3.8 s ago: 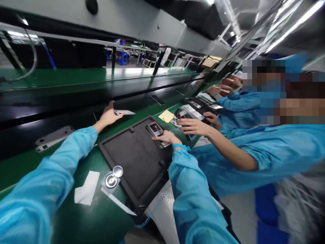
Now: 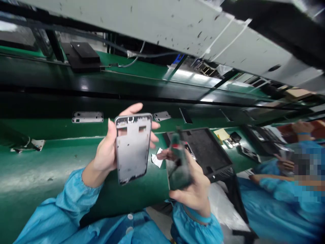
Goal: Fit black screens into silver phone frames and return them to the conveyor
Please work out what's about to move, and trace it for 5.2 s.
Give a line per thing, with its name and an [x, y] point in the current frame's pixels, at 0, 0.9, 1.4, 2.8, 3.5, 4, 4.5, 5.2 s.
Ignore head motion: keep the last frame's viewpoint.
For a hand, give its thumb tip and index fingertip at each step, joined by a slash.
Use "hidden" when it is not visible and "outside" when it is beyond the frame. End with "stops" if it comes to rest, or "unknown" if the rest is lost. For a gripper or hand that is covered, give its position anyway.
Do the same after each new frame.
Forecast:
silver phone frame: [133, 149] [136, 140] [136, 142] [119, 134] [114, 125] [138, 142] [197, 178] [164, 110]
black phone screen: [178, 161] [147, 136] [142, 139] [116, 135] [116, 126] [154, 146] [229, 188] [176, 110]
black phone screen: hidden hidden hidden hidden hidden hidden [249, 165] [189, 147]
left hand: [114, 110]/[143, 103] [133, 129]/[133, 112] [140, 133]/[139, 116] [85, 99]/[112, 101] [91, 97]/[102, 93] [120, 104]/[136, 100] [212, 148]/[200, 155] [167, 94]/[163, 96]
right hand: [169, 191]/[167, 150] [143, 167]/[149, 133] [129, 158]/[137, 133] [137, 150]/[140, 171] [127, 152]/[122, 166] [150, 158]/[149, 169] [229, 161]/[185, 156] [185, 153]/[192, 146]

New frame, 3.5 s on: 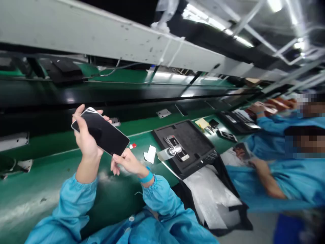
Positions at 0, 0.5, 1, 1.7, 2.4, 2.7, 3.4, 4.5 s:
silver phone frame: [101, 132] [125, 143] [180, 165] [149, 112] hidden hidden hidden hidden
black phone screen: [101, 131] [137, 143] [194, 166] [161, 110] [168, 113] stops
silver phone frame: [164, 113] [164, 113] [164, 113] [164, 113] [171, 110] [162, 110] [123, 163] [112, 128]
black phone screen: hidden hidden [218, 146] [177, 142] [182, 142] [182, 142] [148, 138] [114, 120]
left hand: [75, 110]/[86, 105] [102, 113]/[117, 107] [185, 137]/[181, 145] [149, 98]/[146, 100] [179, 114]/[174, 105] [175, 108]/[167, 95] [119, 138]/[141, 134] [116, 134]/[117, 123]
right hand: [116, 154]/[115, 169] [138, 156]/[141, 167] [200, 145]/[169, 149] [174, 148]/[180, 140] [179, 145]/[184, 140] [179, 146]/[183, 141] [147, 150]/[157, 129] [139, 139]/[140, 143]

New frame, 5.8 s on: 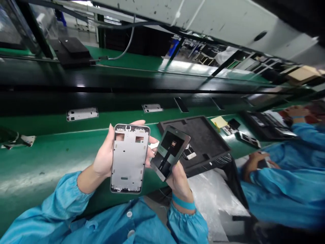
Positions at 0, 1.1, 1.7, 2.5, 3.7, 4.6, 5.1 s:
silver phone frame: [129, 159] [118, 137] [123, 142] [131, 162] [106, 133] hidden hidden
black phone screen: [170, 152] [138, 148] [127, 139] [131, 163] [106, 132] [152, 112] [165, 107]
silver phone frame: [152, 108] [152, 108] [152, 108] [152, 108] [152, 108] [152, 108] [255, 97]
black phone screen: [187, 150] [187, 150] [187, 150] [187, 150] [187, 150] [179, 136] [182, 138]
left hand: [115, 120]/[146, 121] [105, 115]/[112, 104] [122, 135]/[123, 118] [130, 133]/[144, 137] [81, 109]/[94, 105] unknown
right hand: [172, 164]/[159, 150] [139, 173]/[139, 145] [125, 165]/[128, 135] [146, 133]/[135, 148] [112, 160]/[114, 175] [182, 144]/[188, 136] [184, 145]/[197, 137]

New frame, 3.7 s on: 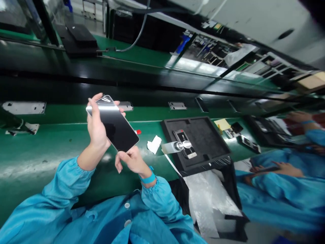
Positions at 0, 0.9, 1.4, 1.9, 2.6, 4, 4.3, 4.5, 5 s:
black phone screen: [113, 125] [158, 109] [170, 104] stops
silver phone frame: [177, 106] [177, 106] [184, 101] [137, 107] [135, 150] [115, 121] [123, 126] [121, 123] [117, 122]
black phone screen: [185, 144] [199, 136] [204, 136] [217, 142] [143, 128] [119, 100] [113, 110] [114, 115] [144, 127]
right hand: [117, 152]/[117, 167] [185, 143]/[191, 136] [186, 144]/[200, 137] [200, 145]/[207, 144] [163, 150]/[164, 131] [139, 127]/[141, 129] unknown

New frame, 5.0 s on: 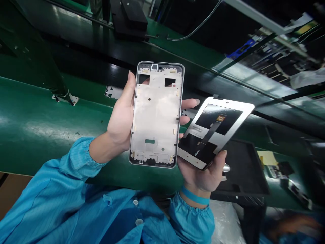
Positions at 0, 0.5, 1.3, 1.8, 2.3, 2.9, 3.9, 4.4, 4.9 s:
silver phone frame: [156, 114] [171, 124] [175, 120] [170, 120] [186, 135] [174, 122] [164, 128] [159, 123] [161, 121]
black phone screen: [215, 133] [203, 143] [196, 134] [185, 139] [185, 127] [179, 121] [164, 127] [159, 123] [161, 121]
left hand: [127, 73]/[187, 82] [166, 80]/[183, 70] [184, 83]/[182, 71] [188, 88]/[183, 64] [194, 138]/[196, 95] [193, 116]/[197, 87] [164, 79]/[173, 92] [156, 73]/[162, 82] [152, 74]/[162, 82]
right hand: [220, 150]/[196, 125] [191, 177]/[209, 145] [183, 163]/[195, 126] [173, 172]/[185, 139] [172, 161]/[186, 123] [157, 146]/[173, 122] [187, 142]/[159, 149] [167, 148]/[158, 164] [154, 154]/[142, 161]

